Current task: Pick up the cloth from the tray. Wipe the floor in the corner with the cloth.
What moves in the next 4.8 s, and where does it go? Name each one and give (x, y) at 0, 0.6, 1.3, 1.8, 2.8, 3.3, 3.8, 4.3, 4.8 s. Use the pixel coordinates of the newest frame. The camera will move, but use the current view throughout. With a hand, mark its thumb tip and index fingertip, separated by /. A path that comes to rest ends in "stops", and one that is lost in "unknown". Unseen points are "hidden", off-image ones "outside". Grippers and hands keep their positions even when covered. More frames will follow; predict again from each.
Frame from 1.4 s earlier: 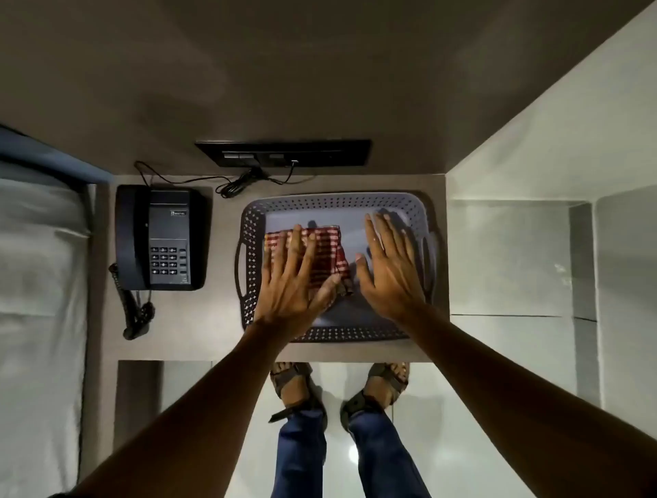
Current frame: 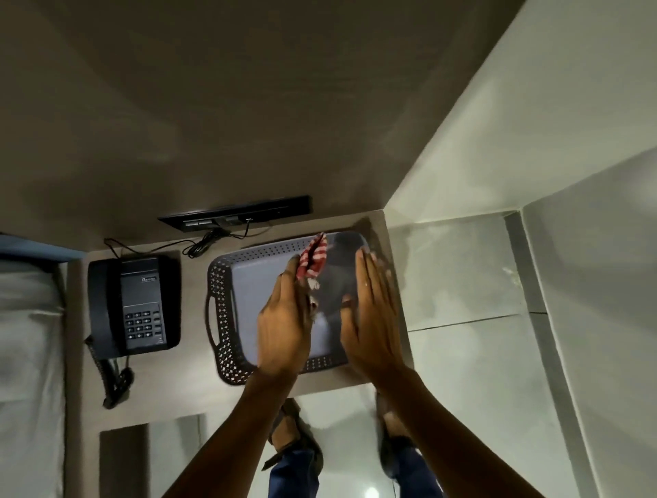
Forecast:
red and white checkered cloth: (311, 267) (547, 318) (521, 273) (505, 279) (506, 283) (503, 283) (504, 284) (505, 280) (504, 278)
left hand: (313, 291)/(291, 257) (560, 334)/(523, 303) (517, 278)/(511, 265) (527, 289)/(519, 274) (522, 294)/(519, 278) (520, 293)/(516, 277) (522, 291)/(516, 274) (522, 286)/(515, 269) (521, 284)/(514, 267)
right hand: (343, 289)/(360, 257) (596, 352)/(601, 315) (516, 323)/(523, 306) (501, 321)/(514, 306) (506, 323)/(522, 308) stops

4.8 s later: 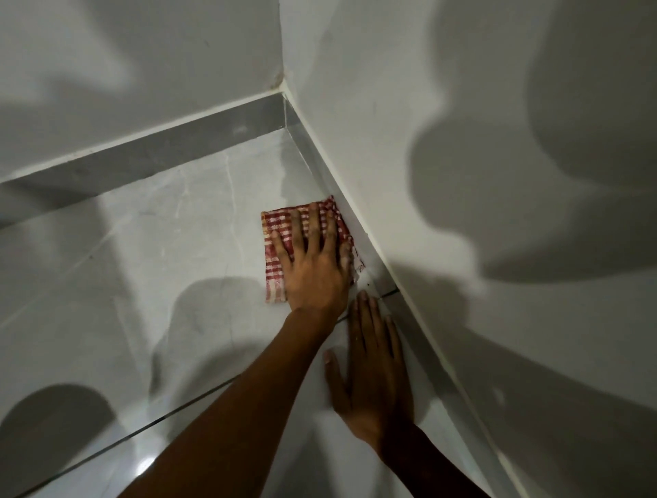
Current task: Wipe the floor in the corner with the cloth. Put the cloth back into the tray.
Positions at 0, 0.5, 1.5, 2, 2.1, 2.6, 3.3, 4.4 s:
red and white checkered cloth: (308, 243) (307, 245) (291, 215) (300, 229) (311, 248) (298, 224) (278, 310) hidden
left hand: (344, 244)/(325, 215) (343, 243)/(325, 214) (328, 215)/(308, 181) (333, 223)/(315, 194) (346, 245)/(328, 216) (321, 231)/(316, 198) (263, 324)/(283, 300) unknown
right hand: (333, 348)/(360, 302) (332, 349)/(361, 305) (332, 349)/(360, 304) (333, 350)/(360, 304) (333, 351)/(362, 304) (333, 350)/(360, 303) (349, 403)/(365, 332) unknown

